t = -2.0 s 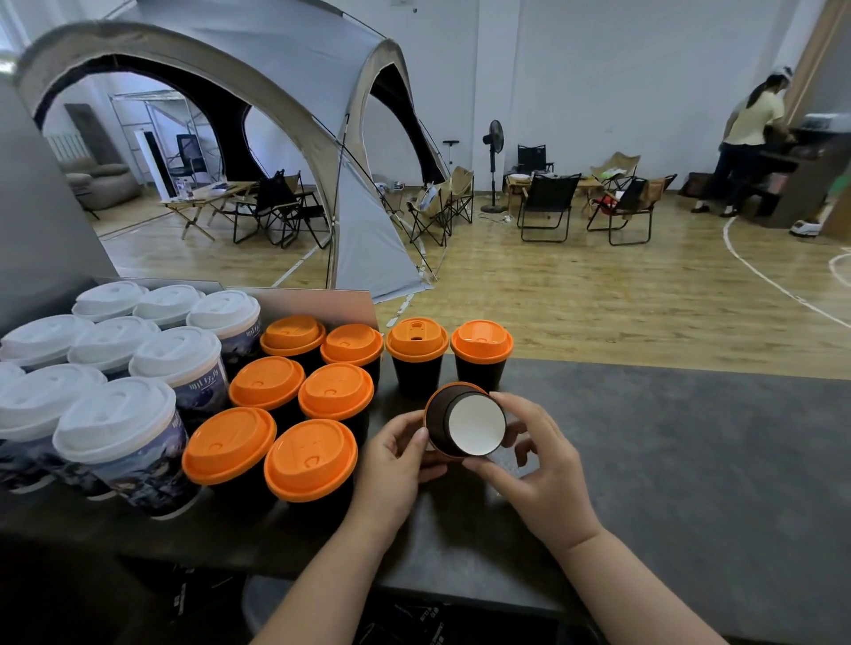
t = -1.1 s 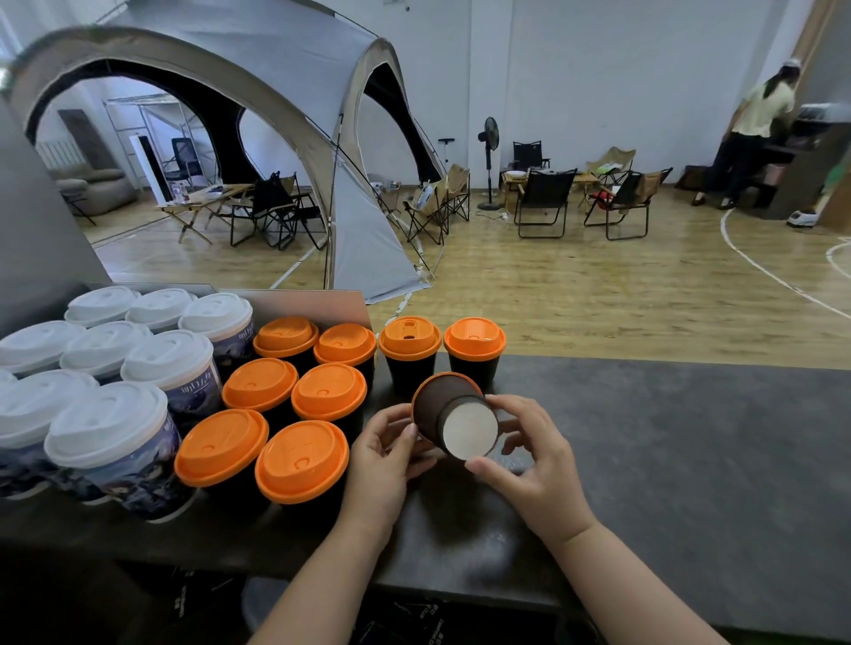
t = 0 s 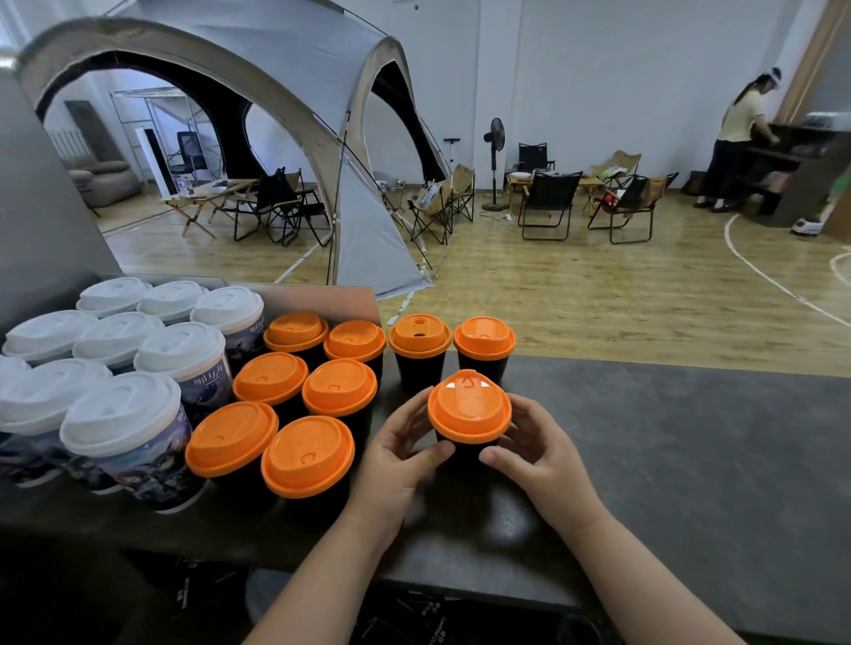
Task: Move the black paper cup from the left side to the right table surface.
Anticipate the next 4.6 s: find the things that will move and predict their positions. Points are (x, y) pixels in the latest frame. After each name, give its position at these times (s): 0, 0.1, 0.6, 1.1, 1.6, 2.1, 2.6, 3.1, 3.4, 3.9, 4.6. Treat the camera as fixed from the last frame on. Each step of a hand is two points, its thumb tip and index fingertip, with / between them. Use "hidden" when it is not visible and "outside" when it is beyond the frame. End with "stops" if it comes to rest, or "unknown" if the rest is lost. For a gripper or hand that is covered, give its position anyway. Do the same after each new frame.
dark paper cup with orange lid: (469, 416) (473, 419) (468, 413) (466, 412) (611, 458) outside outside outside outside outside outside
left hand: (451, 449)/(433, 393) (452, 450)/(438, 394) (443, 436)/(435, 406) (459, 444)/(440, 395) (581, 502)/(561, 429) outside outside outside outside outside outside
right hand: (479, 453)/(491, 400) (482, 454)/(492, 399) (498, 425)/(511, 381) (495, 431)/(502, 384) (628, 481)/(644, 414) outside outside outside outside outside outside

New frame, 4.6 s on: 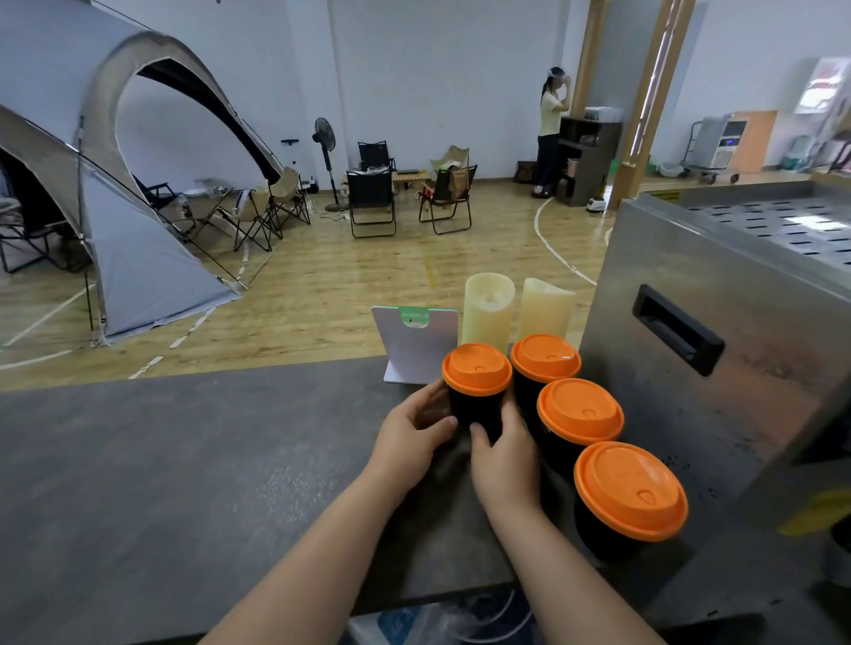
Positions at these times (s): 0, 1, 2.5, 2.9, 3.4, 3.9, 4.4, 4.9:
left hand: (449, 426)/(450, 377) (317, 479)/(331, 457) outside outside outside outside outside outside
right hand: (474, 423)/(505, 379) (431, 460)/(426, 440) outside outside outside outside outside outside

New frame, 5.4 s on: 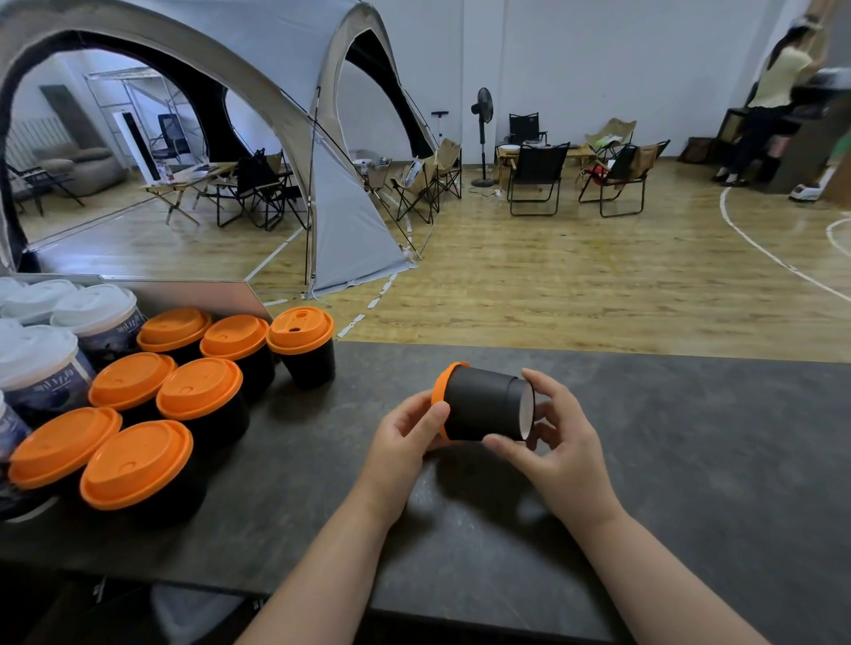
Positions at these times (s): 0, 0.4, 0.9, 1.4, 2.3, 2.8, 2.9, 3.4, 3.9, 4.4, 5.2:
left hand: (446, 403)/(456, 396) (435, 408)/(456, 407) (425, 400)/(448, 400) (440, 417)/(442, 384) (445, 411)/(436, 385) (458, 418)/(437, 378) (463, 418)/(441, 378) (453, 413)/(442, 382) (449, 416)/(436, 379) (431, 403)/(435, 381) (465, 448)/(445, 384)
right hand: (490, 441)/(520, 374) (487, 442)/(517, 375) (517, 409)/(524, 375) (513, 424)/(502, 380) (493, 437)/(503, 390) (488, 446)/(498, 392) (483, 455)/(496, 394) (471, 463)/(493, 390) (485, 442)/(498, 389) (484, 448)/(498, 391) (491, 453)/(497, 396)

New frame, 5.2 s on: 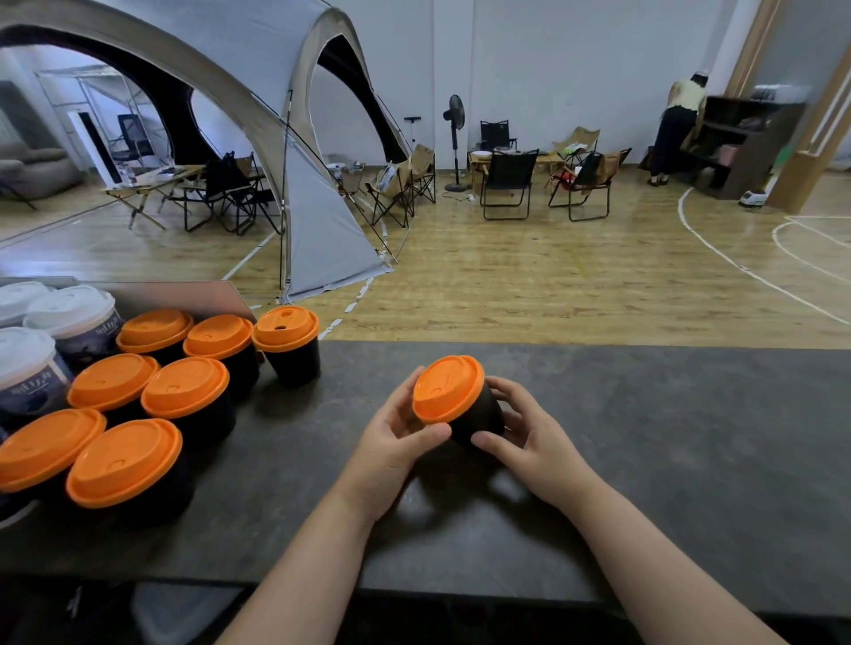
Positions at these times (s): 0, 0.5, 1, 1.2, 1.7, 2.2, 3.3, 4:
black paper cup with orange lid: (457, 400) (456, 401) (517, 425) (598, 437) outside outside outside outside
left hand: (452, 433)/(430, 376) (441, 429)/(432, 382) (502, 447)/(488, 403) (585, 457)/(567, 411) outside outside outside outside
right hand: (475, 438)/(480, 385) (477, 441)/(477, 387) (528, 472)/(538, 420) (608, 483)/(622, 425) outside outside outside outside

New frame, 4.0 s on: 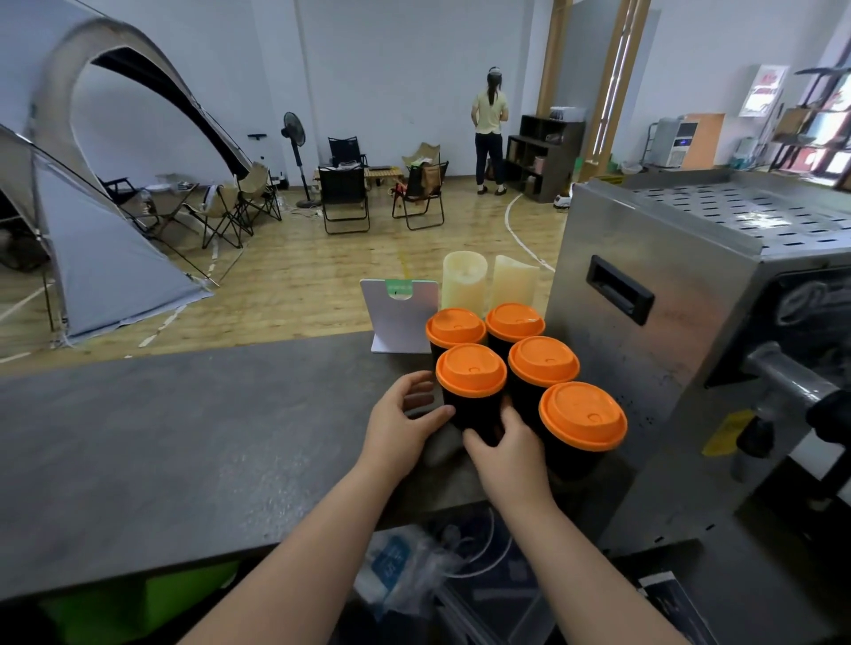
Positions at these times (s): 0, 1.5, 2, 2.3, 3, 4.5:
left hand: (452, 409)/(435, 375) outside outside outside outside outside
right hand: (464, 429)/(489, 388) outside outside outside outside outside

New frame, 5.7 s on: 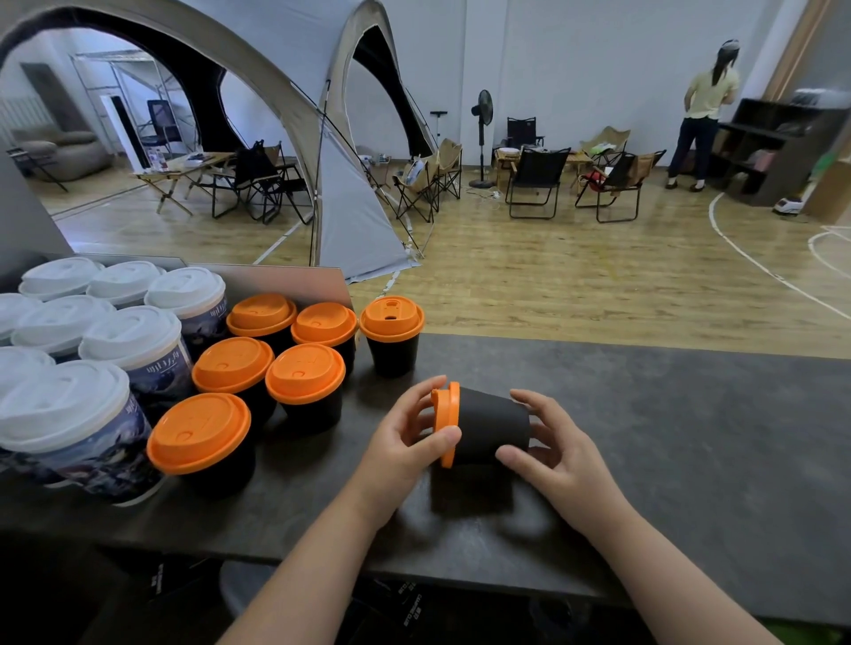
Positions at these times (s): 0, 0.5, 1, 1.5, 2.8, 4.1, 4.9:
black paper cup with orange lid: (480, 426) (477, 423) (473, 425) (467, 424) (470, 425) (734, 480) outside
left hand: (465, 435)/(450, 382) (458, 431)/(447, 383) (458, 427)/(450, 389) (450, 422)/(447, 386) (437, 415)/(443, 397) (722, 513)/(681, 450) outside
right hand: (500, 451)/(509, 394) (499, 456)/(505, 404) (497, 458)/(505, 402) (492, 465)/(505, 397) (508, 446)/(504, 413) (781, 504)/(780, 463) outside

